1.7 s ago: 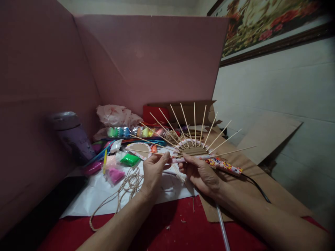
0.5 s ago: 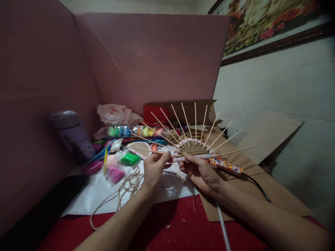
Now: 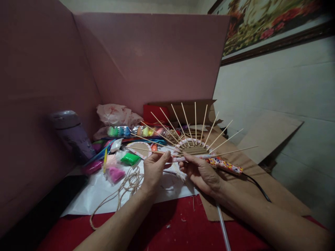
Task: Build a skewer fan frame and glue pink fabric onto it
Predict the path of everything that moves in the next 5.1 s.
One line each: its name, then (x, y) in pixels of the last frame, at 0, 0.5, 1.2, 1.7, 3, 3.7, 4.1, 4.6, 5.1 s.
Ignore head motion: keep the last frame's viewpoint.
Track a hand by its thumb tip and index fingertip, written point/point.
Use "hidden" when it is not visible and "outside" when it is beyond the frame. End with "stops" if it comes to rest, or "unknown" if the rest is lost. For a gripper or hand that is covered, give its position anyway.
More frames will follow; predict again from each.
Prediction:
cardboard semicircle fan frame with wooden skewers: (194, 149) (194, 149) (194, 149) (194, 149) (194, 150) (194, 148) (191, 148) (182, 144) (176, 145)
left hand: (169, 152)/(171, 157) (169, 152)/(171, 157) (170, 152)/(171, 157) (169, 152)/(171, 157) (170, 152)/(172, 157) (174, 155)/(176, 158) (176, 156)/(180, 160) (169, 152)/(172, 154) (171, 152)/(175, 155)

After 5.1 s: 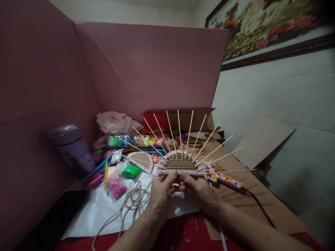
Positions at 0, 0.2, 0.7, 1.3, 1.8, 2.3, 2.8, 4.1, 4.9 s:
cardboard semicircle fan frame with wooden skewers: (180, 162) (171, 157) (164, 155) (167, 161) (167, 163) (167, 164) stops
floral patterned hot glue gun: (222, 178) (222, 178) (213, 172) (219, 177) (181, 168) (178, 167) (177, 167) (178, 166) (183, 170)
left hand: (176, 171)/(180, 173) (170, 165)/(172, 165) (164, 164)/(165, 165) (168, 169)/(172, 170) (176, 173)/(177, 173) stops

